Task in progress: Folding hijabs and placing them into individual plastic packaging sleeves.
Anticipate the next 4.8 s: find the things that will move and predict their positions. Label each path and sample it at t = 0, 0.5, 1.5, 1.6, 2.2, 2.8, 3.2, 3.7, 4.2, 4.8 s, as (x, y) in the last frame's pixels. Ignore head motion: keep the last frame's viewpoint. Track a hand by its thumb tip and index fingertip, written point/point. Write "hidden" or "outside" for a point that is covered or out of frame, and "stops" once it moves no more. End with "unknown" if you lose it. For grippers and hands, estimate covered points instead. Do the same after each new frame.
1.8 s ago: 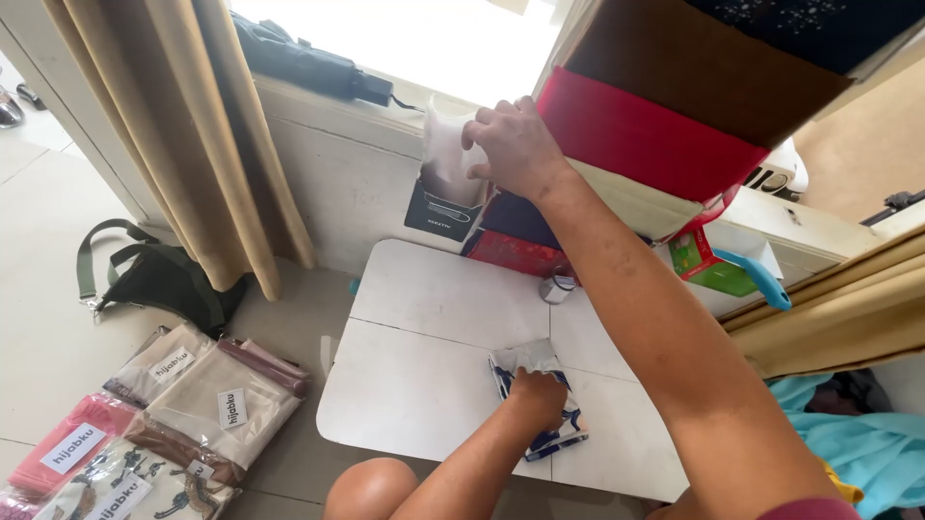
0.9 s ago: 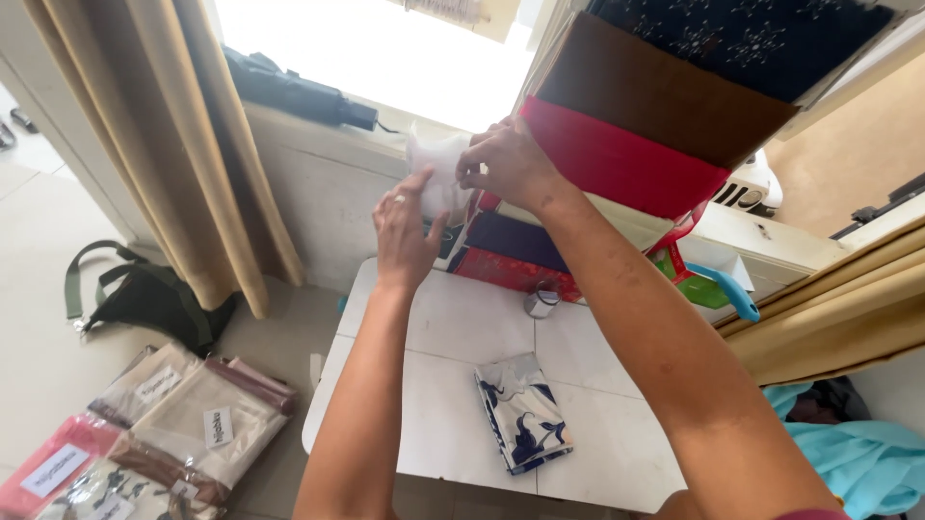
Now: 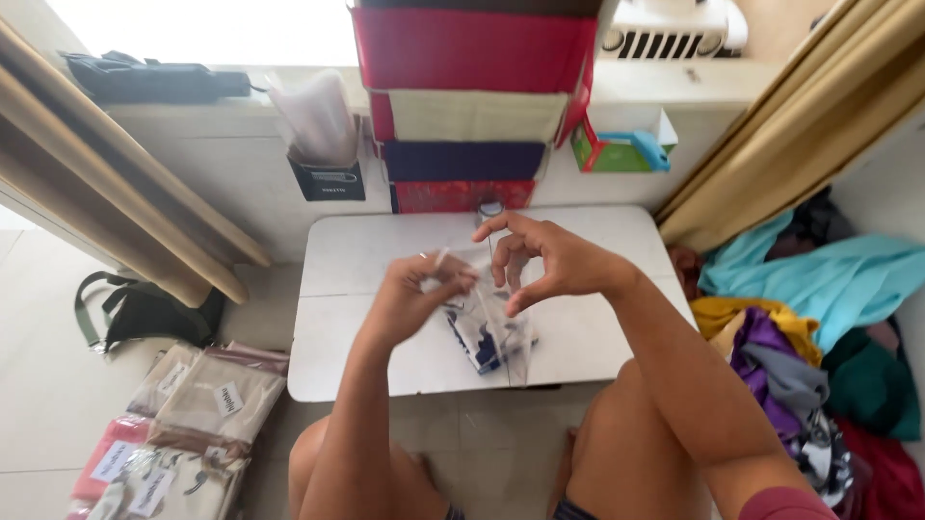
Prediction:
folded white and navy patterned hijab: (488, 331) (488, 331) (488, 331) (488, 331) (483, 326) (572, 305) (555, 324) (516, 287) (516, 285) (528, 272)
clear plastic sleeve: (480, 308) (558, 265) (548, 294) (534, 298) (395, 315) (460, 303) (524, 327) stops
left hand: (473, 289)/(472, 280) (412, 256)/(411, 261) (427, 282)/(428, 253) (417, 277)/(417, 247) (401, 339)/(381, 317) (462, 326)/(453, 298) (518, 328)/(515, 310) (480, 287)/(468, 274) (473, 295)/(467, 271) (481, 329)/(480, 256)
right hand: (505, 315)/(480, 244) (546, 274)/(540, 246) (501, 274)/(497, 256) (496, 274)/(494, 257) (491, 322)/(510, 302) (578, 291)/(563, 273) (584, 298)/(562, 279) (548, 279)/(542, 253) (560, 277)/(555, 256) (582, 255)/(569, 240)

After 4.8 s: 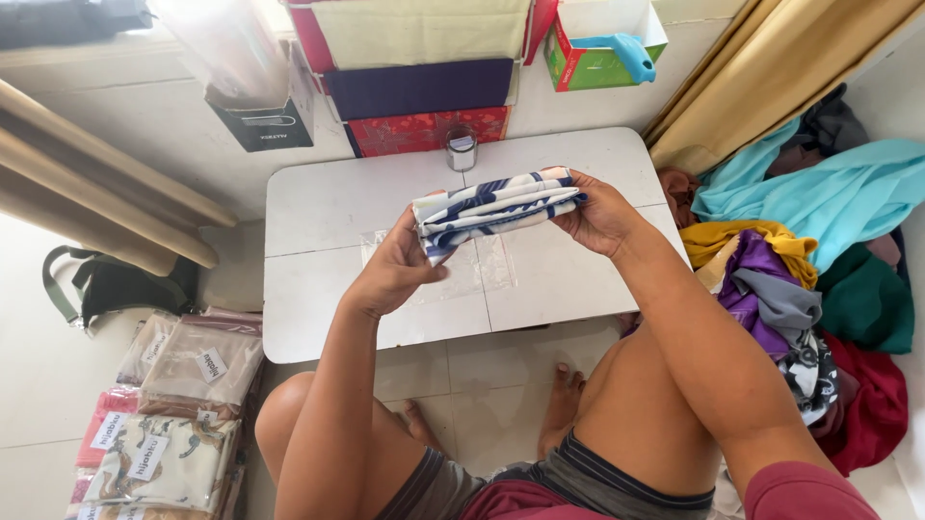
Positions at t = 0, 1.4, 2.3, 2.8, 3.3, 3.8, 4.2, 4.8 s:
folded white and navy patterned hijab: (496, 211) (455, 225) (490, 228) (471, 221) (481, 235) (480, 216) (472, 247) (514, 255)
clear plastic sleeve: (454, 270) (454, 270) (454, 270) (454, 270) (454, 270) (454, 270) (454, 270) (412, 263)
left hand: (445, 275)/(441, 197) (448, 239)/(438, 220) (446, 233)/(438, 214) (431, 235)/(419, 206) (428, 242)/(433, 225) (454, 248)/(429, 209) (472, 250)/(453, 225) (457, 269)/(457, 259)
right hand: (558, 188)/(544, 172) (503, 241)/(488, 196) (557, 204)/(509, 190) (520, 225)/(510, 192) (526, 209)/(524, 206) (539, 202)/(525, 195) (475, 274)/(466, 231) (522, 265)/(511, 248)

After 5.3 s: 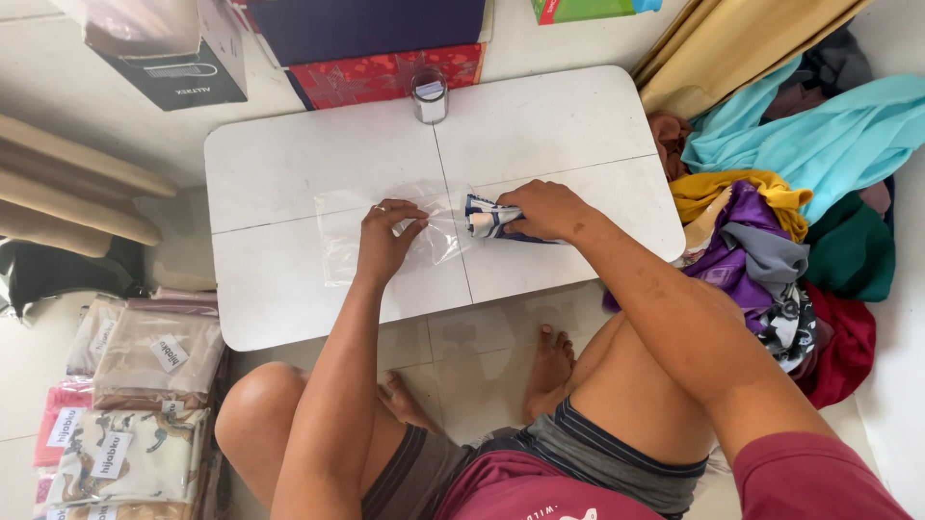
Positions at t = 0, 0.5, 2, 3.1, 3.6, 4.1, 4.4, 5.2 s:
folded white and navy patterned hijab: (502, 220) (479, 224) (431, 200) (438, 200) (410, 190) (405, 201) (401, 196) (417, 200)
clear plastic sleeve: (390, 231) (397, 207) (329, 179) (328, 147) (327, 175) (336, 189) (344, 190) (378, 200)
left hand: (423, 222)/(425, 220) (443, 210)/(446, 203) (338, 204)/(390, 171) (379, 184)/(426, 167) (329, 183)/(393, 156) (316, 194)/(392, 161) (335, 196)/(410, 162) (344, 176)/(399, 161)
right hand: (509, 227)/(501, 208) (486, 235)/(480, 194) (462, 173)/(465, 145) (412, 274)/(393, 156) (456, 319)/(406, 214) (443, 233)/(410, 220) (429, 227)/(405, 215) (464, 215)/(450, 195)

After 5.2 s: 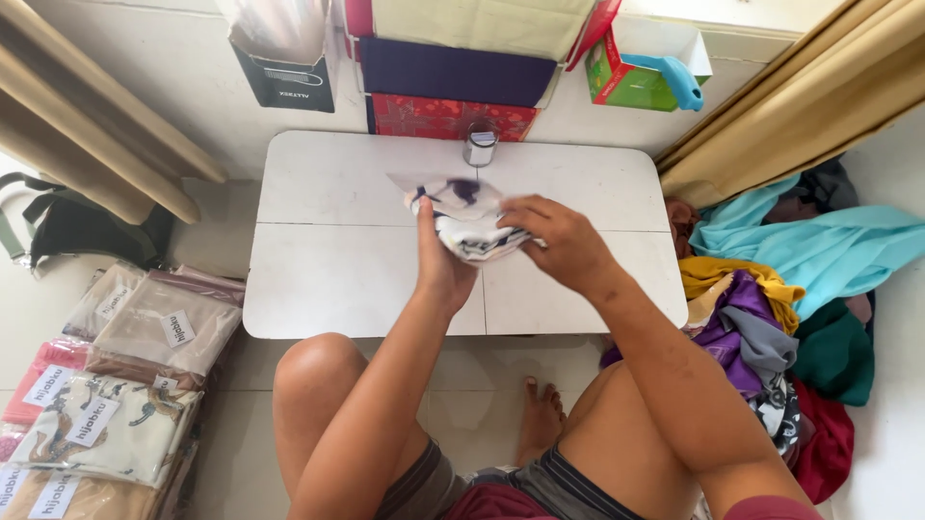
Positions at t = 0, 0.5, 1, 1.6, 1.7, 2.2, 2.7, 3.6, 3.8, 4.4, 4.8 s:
folded white and navy patterned hijab: (471, 222) (541, 256) (544, 283) (482, 261) (471, 260) (454, 250) (449, 232) stops
clear plastic sleeve: (457, 211) (535, 263) (540, 272) (485, 238) (475, 238) (470, 246) (473, 238) stops
white hijabku label card: hidden hidden hidden hidden hidden hidden hidden hidden (511, 153) (510, 199) (527, 220)
left hand: (412, 188)/(452, 187) (509, 263)/(504, 240) (514, 260)/(503, 245) (466, 192)/(453, 203) (458, 182)/(442, 189) (448, 237)/(427, 199) (487, 262)/(456, 225) (522, 251)/(503, 225) (525, 255)/(514, 236) (503, 190)/(504, 189) (522, 205)/(522, 207)
right hand: (509, 243)/(502, 223) (555, 249)/(549, 224) (556, 240)/(548, 229) (486, 246)/(482, 229) (472, 248)/(467, 231) (500, 268)/(534, 277) (515, 202)/(516, 193) (505, 155)/(502, 154) (506, 154)/(506, 149) (526, 217)/(524, 166) (537, 210)/(530, 202)

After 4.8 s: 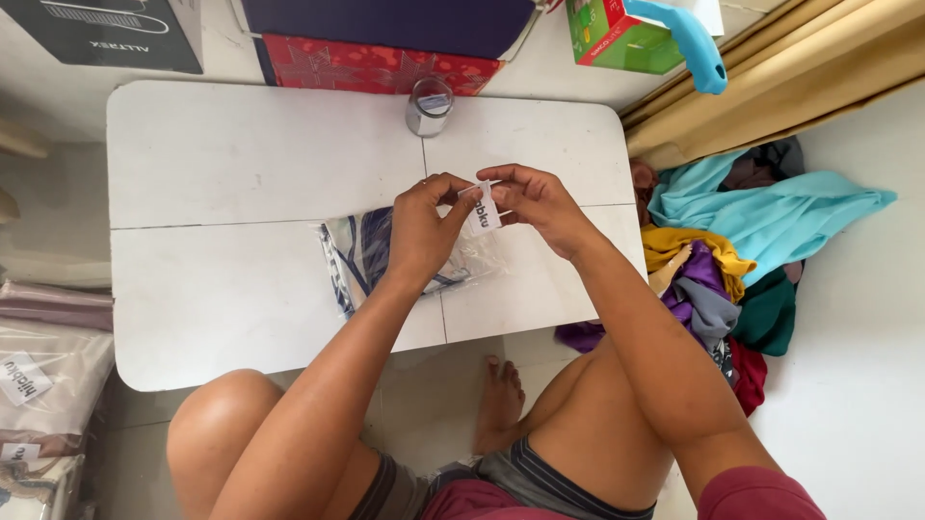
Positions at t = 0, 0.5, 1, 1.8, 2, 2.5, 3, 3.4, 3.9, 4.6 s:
clear plastic sleeve: (421, 256) (418, 254) (416, 256) (415, 254) (411, 255) (408, 259) stops
white hijabku label card: (481, 208) (509, 199) (493, 224) (476, 224) (467, 229) (439, 243) (425, 245) (416, 253) (413, 247) (408, 245)
left hand: (477, 192)/(476, 194) (429, 228)/(417, 194) (405, 242)/(404, 212) (404, 240)/(401, 214) (400, 237)/(399, 215) (398, 234)/(399, 214) (392, 229)/(403, 212) (390, 231)/(402, 212) (389, 230)/(401, 212) (385, 235)/(394, 206)
right hand: (493, 195)/(482, 178) (515, 198)/(513, 189) (501, 222)/(499, 218) (486, 194)/(478, 213) (468, 233)/(466, 223) (444, 245)/(446, 232) (431, 248)/(433, 230) (428, 246)/(424, 233) (428, 239)/(422, 225) (441, 232)/(435, 218)

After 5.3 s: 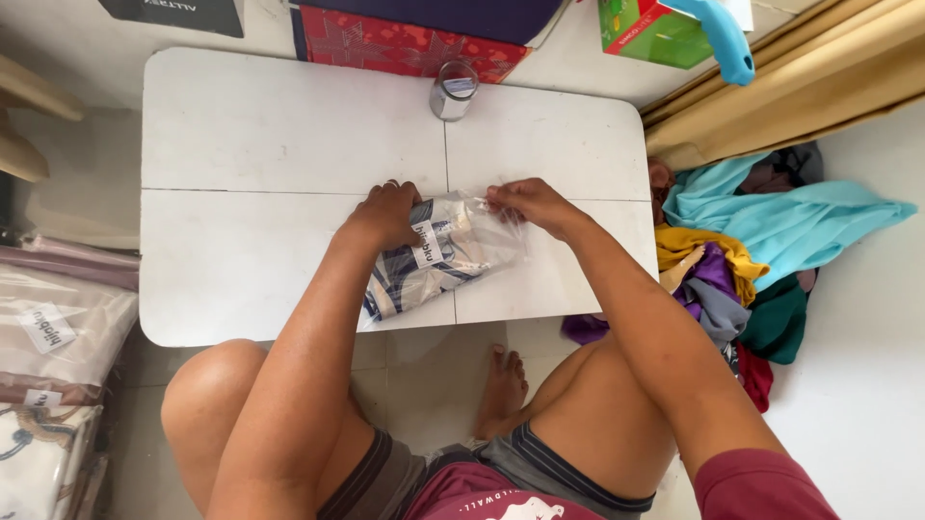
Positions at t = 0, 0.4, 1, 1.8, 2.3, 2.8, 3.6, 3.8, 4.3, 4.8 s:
folded white and navy patterned hijab: (422, 260) (423, 234) (477, 218) (466, 226) (466, 244) (468, 225) stops
clear plastic sleeve: (445, 250) (442, 211) (479, 200) (468, 211) (467, 217) (473, 205) (470, 208) (465, 209) (471, 222) (465, 227)
white hijabku label card: (425, 244) (426, 222) (468, 239) (453, 249) (457, 274) hidden hidden hidden hidden (455, 269)
left hand: (417, 240)/(414, 203) (431, 204)/(415, 193) (457, 221)/(450, 200) (438, 216)/(431, 195) (428, 202)/(428, 195) (428, 211)/(423, 207) (406, 201)/(392, 184) (402, 204)/(386, 188) (449, 247)/(428, 208) (441, 203)/(419, 201)
right hand: (489, 191)/(493, 206) (578, 118)/(564, 115) (523, 206)/(523, 173) (511, 208)/(507, 179) (519, 199)/(509, 184) (523, 196)/(515, 183) (527, 197)/(522, 189) (527, 203)/(518, 191) (508, 220)/(516, 194) (507, 184)/(508, 175)

